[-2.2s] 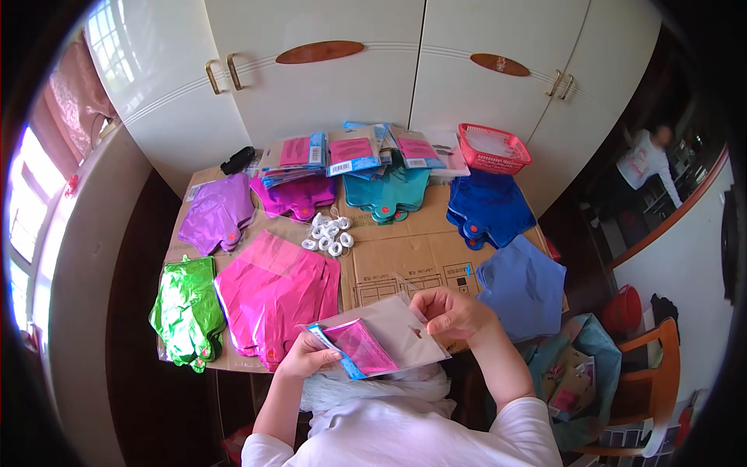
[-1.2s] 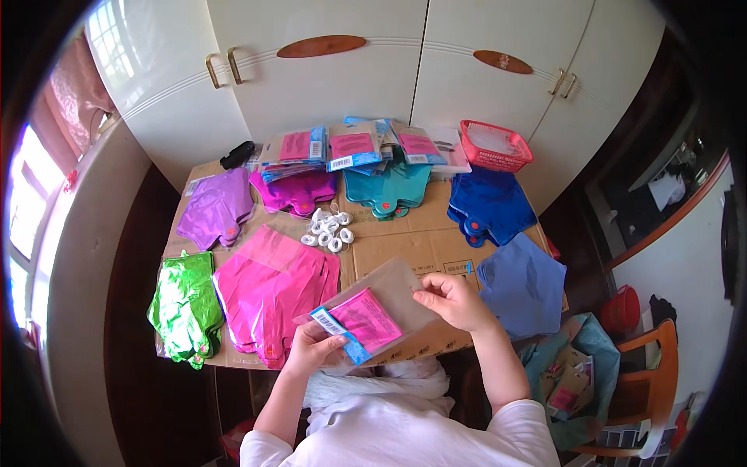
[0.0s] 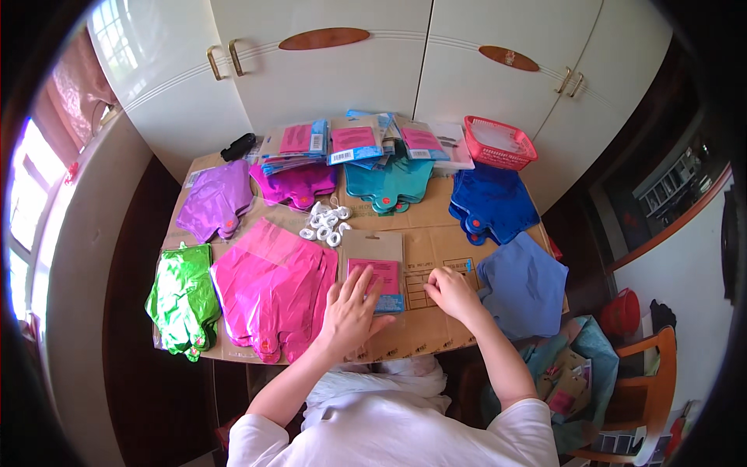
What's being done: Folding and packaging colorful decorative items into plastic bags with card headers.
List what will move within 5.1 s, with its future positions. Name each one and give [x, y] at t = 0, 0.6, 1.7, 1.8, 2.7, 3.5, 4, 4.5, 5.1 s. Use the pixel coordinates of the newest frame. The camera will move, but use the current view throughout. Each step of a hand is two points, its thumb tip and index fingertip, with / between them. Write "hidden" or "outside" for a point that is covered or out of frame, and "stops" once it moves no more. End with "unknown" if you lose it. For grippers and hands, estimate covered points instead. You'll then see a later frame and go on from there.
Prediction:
packaged pink balloons with card backing: [376, 272] [381, 277] [381, 271] [382, 270] [380, 272] [379, 276] [382, 311] stops
left hand: [393, 319]/[380, 277] [369, 336]/[376, 304] [332, 342]/[333, 323] [335, 334]/[332, 315] [374, 335]/[378, 324] [400, 336]/[398, 333] [351, 377]/[355, 359] [363, 360]/[363, 358] [371, 347]/[352, 340]
right hand: [428, 287]/[434, 283] [420, 339]/[423, 336] [383, 308]/[383, 292] [382, 313]/[379, 293] [388, 304]/[378, 293] [397, 307]/[379, 299] [411, 338]/[398, 333] [408, 353]/[407, 337] [402, 338]/[424, 295]

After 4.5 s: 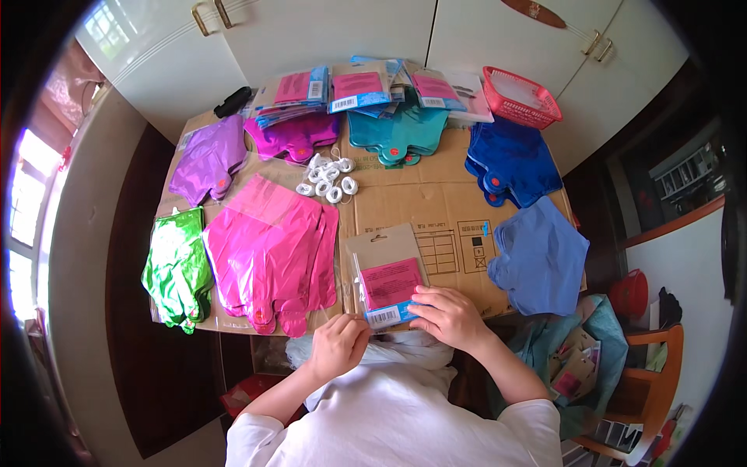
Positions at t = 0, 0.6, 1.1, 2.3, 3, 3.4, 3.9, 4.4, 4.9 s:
packaged pink balloons with card backing: [389, 276] [392, 273] [468, 286] hidden hidden hidden hidden hidden hidden
clear plastic bag: [266, 200] [266, 200] [266, 200] [232, 230] [257, 290] [252, 331] hidden hidden hidden
bundle of pink and purple foil balloons: [357, 84] [357, 84] [357, 84] [357, 84] [357, 84] [357, 84] [354, 86] [396, 155] [421, 198]
brown backing card with blue barcode strip: [358, 85] [358, 85] [358, 85] [358, 85] [358, 85] [358, 85] [356, 87] [398, 155] [422, 198]
clear plastic bag: [358, 85] [358, 85] [358, 85] [358, 85] [358, 85] [358, 85] [356, 87] [398, 155] [422, 198]
left hand: [365, 330]/[365, 328] [374, 315]/[353, 308] [375, 315]/[387, 307] [251, 358]/[229, 340] [252, 336]/[245, 337] [251, 358]/[253, 357] [268, 347]/[266, 349] [269, 343]/[259, 336] [281, 375]/[283, 372]
right hand: [415, 324]/[414, 307] [409, 307]/[435, 261] [476, 322]/[462, 316] [263, 265]/[253, 259] [287, 349]/[284, 311] [291, 350]/[280, 343] [376, 114]/[368, 95] [434, 183]/[424, 170] [445, 224]/[461, 213]

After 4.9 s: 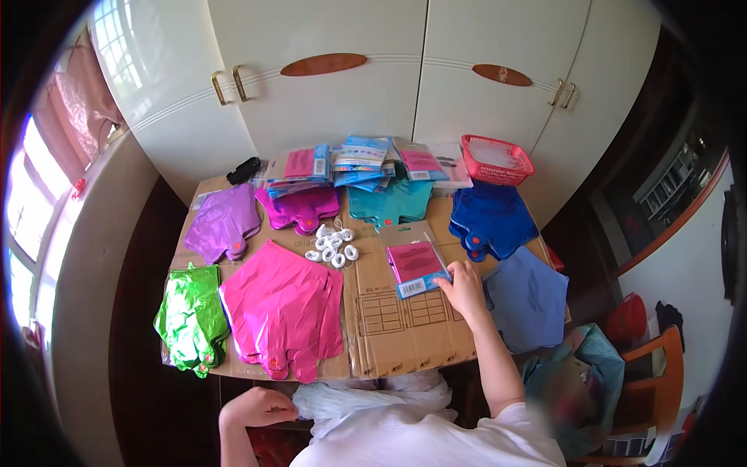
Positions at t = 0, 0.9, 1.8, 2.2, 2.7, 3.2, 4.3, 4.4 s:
bundle of pink and purple foil balloons: [414, 260] [421, 265] [423, 266] [419, 270] [421, 268] [404, 264] stops
clear plastic bag: [416, 260] [418, 267] [418, 266] [414, 269] [412, 259] [388, 257] [259, 257] [259, 260]
left hand: [293, 415]/[294, 413] [418, 276]/[431, 259] [419, 266]/[429, 243] [416, 261]/[396, 236] [393, 246]/[393, 239] [360, 236]/[362, 245] outside outside
right hand: [437, 282]/[450, 271] [446, 296]/[445, 293] [437, 292]/[440, 291] [434, 320]/[436, 312] [453, 294]/[456, 283] [439, 266]/[436, 273] [391, 279]/[405, 241] [394, 278]/[406, 240]

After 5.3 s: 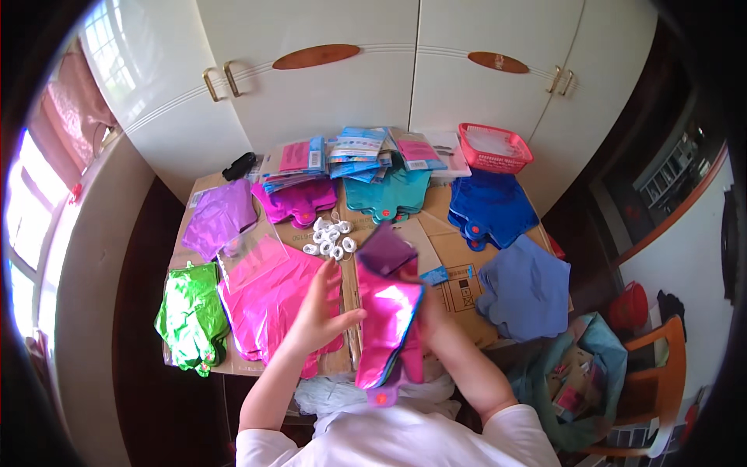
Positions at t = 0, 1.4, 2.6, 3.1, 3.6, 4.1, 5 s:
bundle of pink and purple foil balloons: [389, 315] [393, 295] [395, 307] [391, 308] [391, 307] [385, 322] [389, 326]
left hand: [363, 308]/[341, 266] [393, 295]/[363, 254] [348, 305]/[341, 292] [370, 400]/[366, 383] [404, 365]/[421, 367] [397, 373]/[410, 378] [387, 368]/[406, 377]
right hand: [404, 273]/[382, 271] [400, 283]/[411, 261] [382, 305]/[379, 279] [381, 308]/[381, 272] [380, 284]/[385, 254] [385, 294]/[387, 264] [376, 252]/[384, 256]

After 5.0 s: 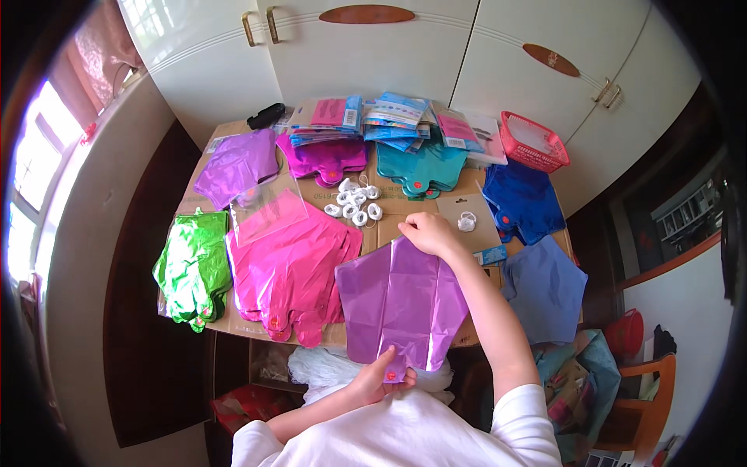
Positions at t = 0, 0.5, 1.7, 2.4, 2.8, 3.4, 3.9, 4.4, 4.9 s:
bundle of pink and purple foil balloons: [400, 304] [399, 299] [402, 293] [403, 285] [404, 284] [401, 287] [402, 287] [413, 286] [412, 287]
left hand: [391, 347]/[409, 359] [384, 335]/[415, 350] [396, 350]/[418, 359] [403, 351]/[419, 359] [371, 340]/[368, 323] [356, 284]/[337, 277] [361, 294]/[340, 288] [382, 308]/[374, 306] [384, 305]/[379, 295]
right hand: [399, 224]/[406, 229] [397, 216]/[407, 224] [401, 221]/[402, 221] [391, 289]/[392, 266] [387, 290]/[385, 259] [384, 293]/[379, 262] [384, 295]/[377, 263] [384, 298]/[385, 260] [390, 290]/[385, 258]

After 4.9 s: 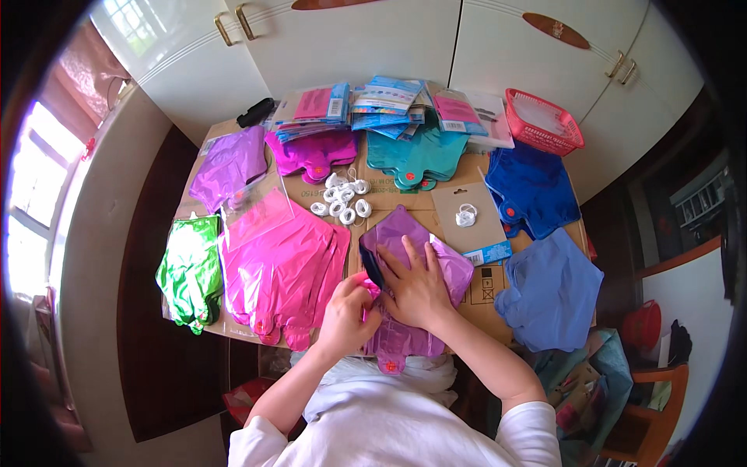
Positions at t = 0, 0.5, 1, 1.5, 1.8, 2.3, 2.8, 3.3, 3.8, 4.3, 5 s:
left hand: [375, 309]/[369, 298] [353, 278]/[343, 278] [355, 290]/[342, 299] [379, 296]/[370, 297] [387, 299]/[381, 293] [382, 306]/[377, 268] [387, 318]/[381, 266] [389, 317]/[385, 265] [388, 316]/[384, 265] [373, 270]/[380, 238] [378, 337]/[397, 261]
right hand: [383, 291]/[377, 257] [378, 284]/[372, 257] [374, 288]/[366, 253] [380, 279]/[378, 255] [389, 264]/[394, 251] [399, 261]/[402, 259] [400, 263]/[403, 258] [402, 262]/[404, 257] [391, 280]/[400, 253] [391, 307]/[393, 285] [393, 307]/[395, 284]

